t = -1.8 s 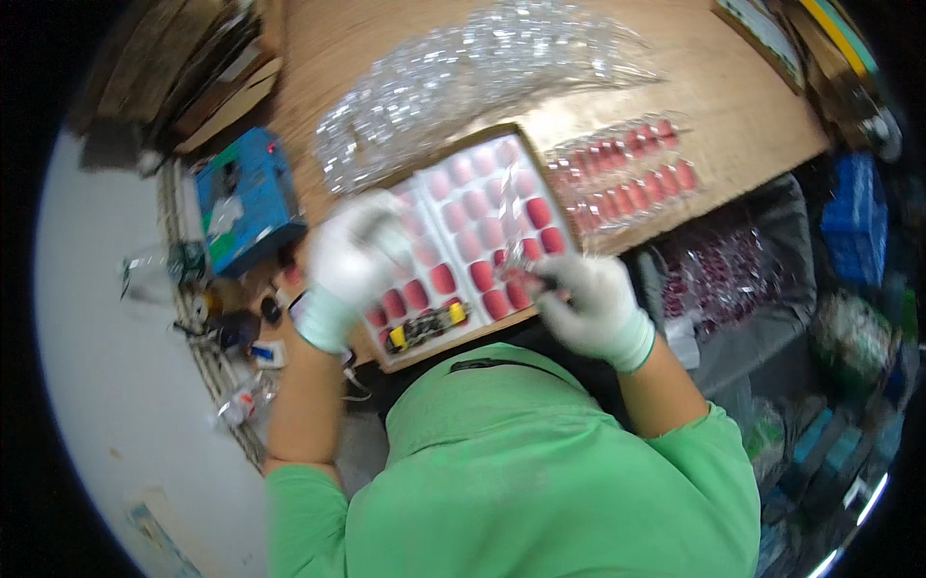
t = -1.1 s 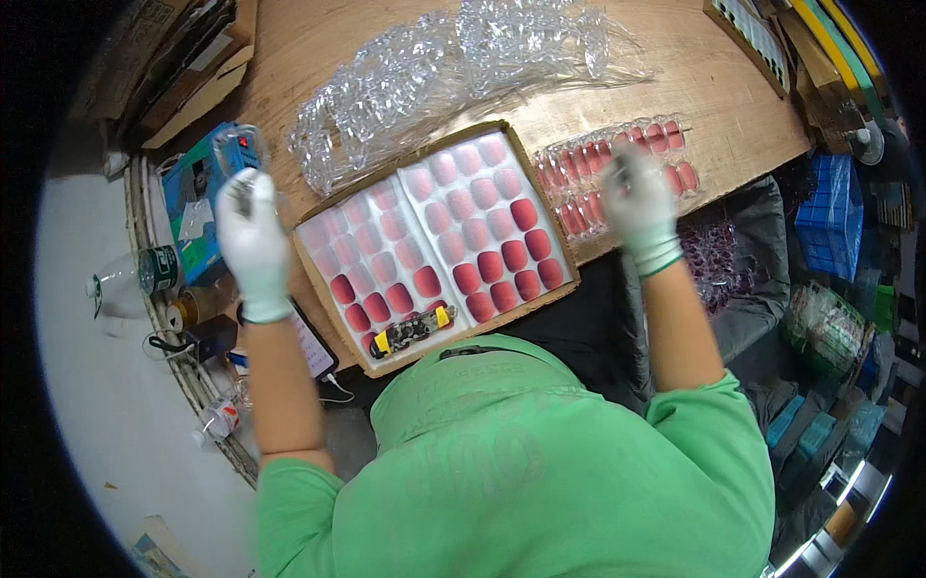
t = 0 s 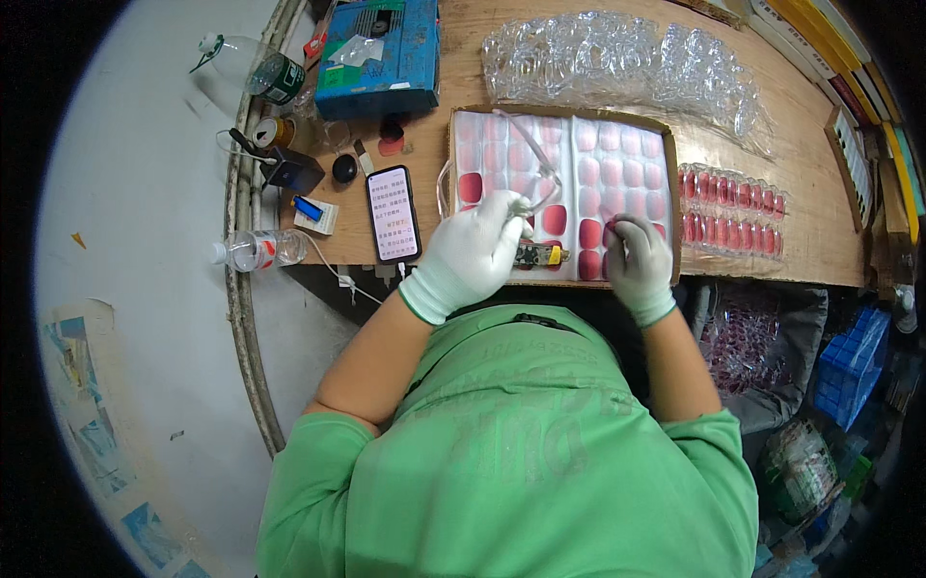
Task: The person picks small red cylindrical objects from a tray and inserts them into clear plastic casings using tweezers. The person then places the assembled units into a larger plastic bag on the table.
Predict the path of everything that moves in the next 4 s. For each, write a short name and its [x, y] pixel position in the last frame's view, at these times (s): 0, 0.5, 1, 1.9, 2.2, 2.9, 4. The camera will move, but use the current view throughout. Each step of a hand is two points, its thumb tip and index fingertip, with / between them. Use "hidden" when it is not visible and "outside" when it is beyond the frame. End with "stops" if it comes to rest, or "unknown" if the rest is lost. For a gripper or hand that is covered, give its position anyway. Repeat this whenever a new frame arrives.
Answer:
clear eyeglass frame: [530, 198] [568, 235] [565, 244] [585, 252] [585, 273] [600, 266] [602, 243]
red tinted lens: [615, 225] [586, 239] [588, 246] [596, 257] [599, 278] [624, 268] hidden
left hand: [519, 226]/[523, 210] [563, 254]/[566, 250] [561, 262]/[562, 250] [571, 280]/[585, 239] [572, 294]/[589, 252] [583, 291]/[612, 254] [576, 232]/[578, 207]
right hand: [612, 234]/[617, 224] [597, 244]/[596, 236] [598, 251]/[587, 258] [599, 277]/[595, 270] [591, 293]/[583, 281] [602, 291]/[617, 266] [606, 260]/[606, 241]

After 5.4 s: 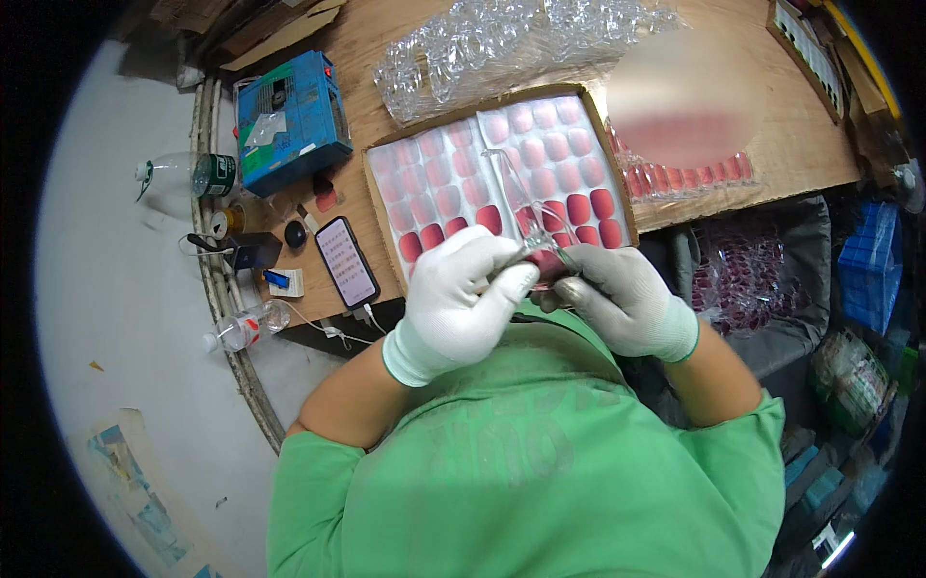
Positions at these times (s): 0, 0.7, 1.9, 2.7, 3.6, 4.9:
clear eyeglass frame: hidden hidden [469, 211] [518, 242] [507, 241] [592, 240]
red tinted lens: [544, 264] [524, 245] hidden hidden hidden hidden
red tinted lens: [527, 221] [527, 221] [534, 224] [531, 246] [524, 240] [596, 256]
red tinted lens: [489, 220] [489, 220] [489, 220] [489, 220] [489, 220] [517, 235]
left hand: [525, 275]/[525, 263] [520, 250]/[525, 228] [471, 234]/[472, 219] [514, 267]/[520, 264] [501, 270]/[503, 243] [527, 246]/[518, 238]
right hand: [565, 289]/[540, 272] [556, 265]/[552, 250] [535, 237]/[541, 220] [553, 242]/[555, 227] [521, 262]/[531, 253] [602, 262]/[587, 226]

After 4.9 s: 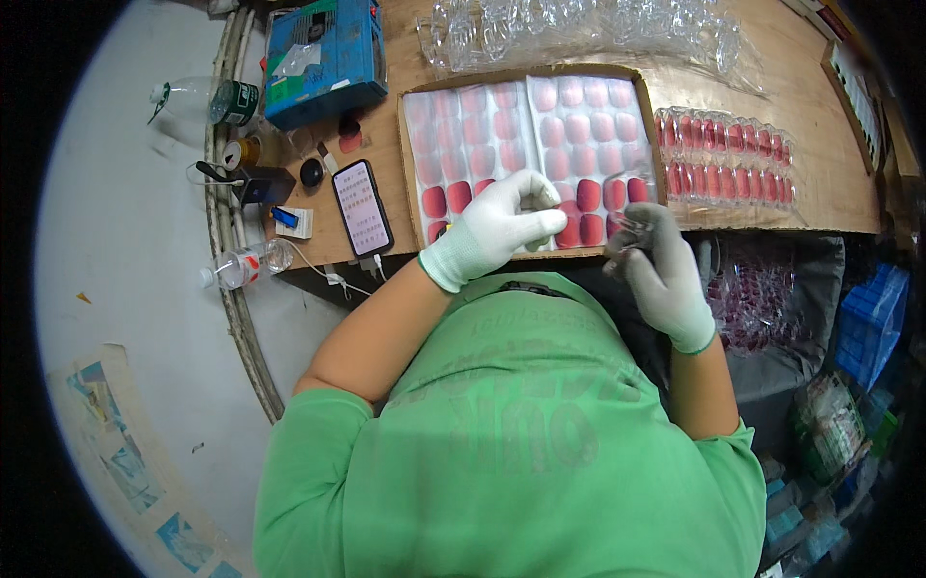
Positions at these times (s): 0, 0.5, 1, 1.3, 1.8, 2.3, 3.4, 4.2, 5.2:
clear eyeglass frame: [628, 228] [579, 240] [578, 258] [558, 267] [567, 254] [752, 156] hidden hidden hidden
clear eyeglass frame: hidden hidden hidden hidden hidden hidden [397, 60] [546, 199] [543, 220]
red tinted lens: [551, 208] [572, 248] [572, 265] [554, 276] [559, 256] hidden hidden hidden hidden
red tinted lens: [589, 195] [589, 195] [589, 195] [589, 195] [589, 195] [589, 195] [589, 195] [559, 203] [557, 223]
left hand: [561, 221]/[552, 212] [557, 248]/[572, 241] [552, 275]/[566, 265] [539, 290]/[540, 265] [550, 274]/[554, 247] [516, 206]/[522, 179] [393, 26]/[392, 27] [539, 222]/[545, 208] [528, 242]/[533, 210]
right hand: [634, 252]/[625, 213] [585, 269]/[561, 263] [595, 284]/[571, 280] [583, 298]/[556, 276] [577, 287]/[575, 266] [736, 161]/[737, 155] [753, 147]/[761, 138] [568, 218]/[578, 195] [551, 242]/[559, 230]

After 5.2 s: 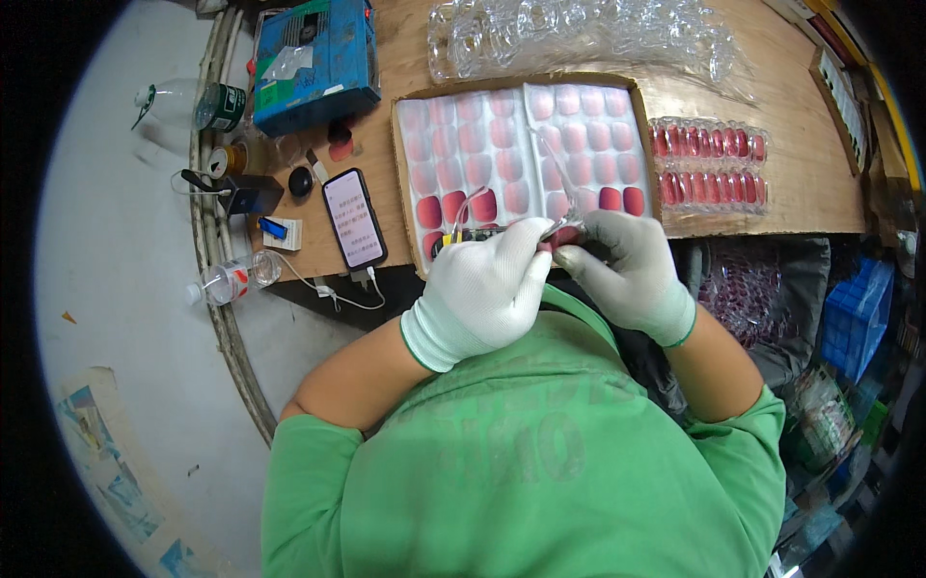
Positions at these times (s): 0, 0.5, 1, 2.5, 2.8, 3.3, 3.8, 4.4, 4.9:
clear eyeglass frame: [550, 234] [547, 253] [555, 250] [615, 236] [564, 227] [560, 234] [589, 261] [598, 235] [760, 162]
red tinted lens: [563, 237] [567, 245] [572, 254] [616, 260] hidden hidden hidden hidden hidden
red tinted lens: [483, 205] [483, 205] [483, 205] [539, 236] [546, 240] [555, 245] [585, 268] [585, 239] hidden
left hand: [535, 257]/[541, 225] [556, 267]/[556, 248] [554, 280]/[560, 241] [538, 245]/[531, 230] [534, 239]/[534, 222] [546, 256]/[551, 245] [569, 294]/[570, 271] [588, 245]/[594, 233] [412, 22]/[411, 30]
right hand: [558, 257]/[565, 244] [560, 282]/[559, 270] [573, 272]/[572, 261] [621, 271]/[614, 204] [561, 265]/[549, 248] [574, 264]/[554, 253] [592, 285]/[575, 277] [610, 263]/[609, 245] [761, 169]/[764, 169]

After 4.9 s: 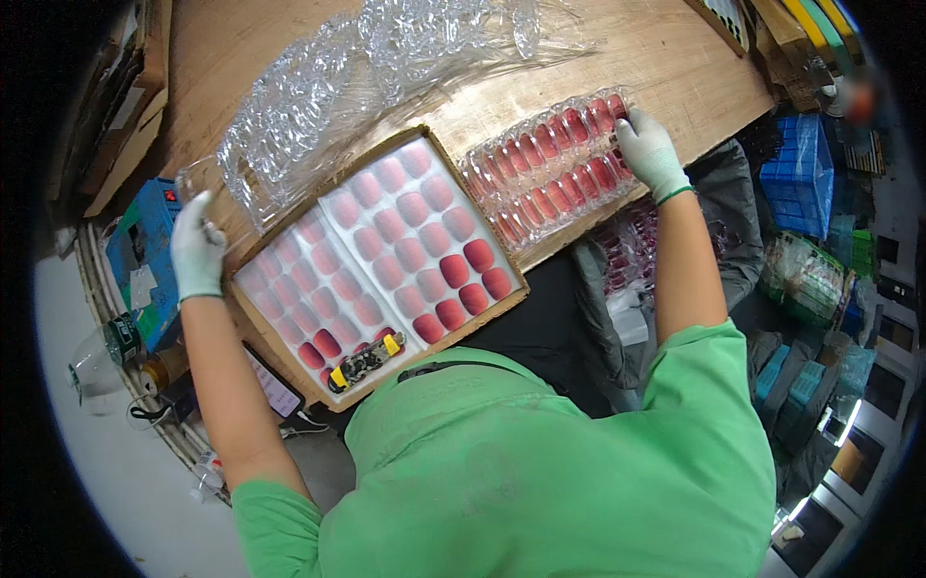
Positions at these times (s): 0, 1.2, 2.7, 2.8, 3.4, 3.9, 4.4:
clear eyeglass frame: [207, 185] [351, 371] [388, 379] [388, 380] [409, 367] [404, 340] [372, 381]
red tinted lens: [454, 270] [414, 373] [397, 388] [396, 389] [414, 379] [423, 383] hidden
red tinted lens: [327, 344] [327, 344] [327, 344] [327, 344] [328, 327] [342, 354] [366, 394]
left hand: [201, 191]/[208, 192] [357, 393]/[355, 380] [391, 396]/[386, 380] [393, 401]/[384, 381] [336, 339]/[314, 333] [339, 357]/[327, 346] [351, 397]/[343, 376]
right hand: [620, 120]/[626, 113] [430, 369]/[426, 361] [410, 389]/[411, 374] [407, 392]/[410, 377] [431, 384]/[414, 363] [427, 380]/[390, 324] [393, 407]/[384, 388]

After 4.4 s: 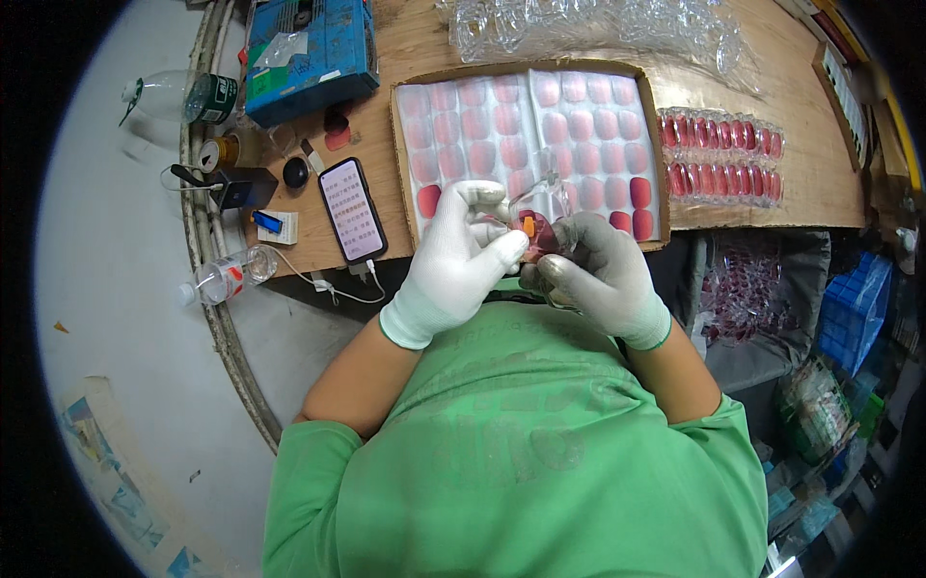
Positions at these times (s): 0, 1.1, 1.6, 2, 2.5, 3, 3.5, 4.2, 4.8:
clear eyeglass frame: [541, 225] [576, 274] [603, 256] [762, 161] [789, 167] hidden hidden hidden hidden
clear eyeglass frame: hidden hidden hidden hidden [422, 26] [492, 144] [523, 208] [557, 280] [549, 236]
red tinted lens: [521, 238] [572, 282] [592, 260] hidden hidden hidden hidden hidden hidden
red tinted lens: [639, 192] [639, 192] [639, 192] [639, 192] [639, 192] [633, 192] [585, 238] [577, 281] [567, 238]
left hand: [513, 228]/[511, 206] [549, 298]/[551, 281] [580, 271]/[586, 241] [532, 80]/[512, 49] [439, 30]/[401, 23] [500, 174]/[496, 161] [514, 233]/[521, 214] [539, 303]/[553, 281] [539, 258]/[542, 245]
right hand: [547, 263]/[539, 244] [583, 286]/[560, 272] [605, 278]/[608, 255] [757, 185]/[751, 173] [795, 155]/[799, 154] [629, 203]/[645, 194] [581, 255]/[592, 235] [592, 286]/[580, 279] [578, 240]/[574, 244]

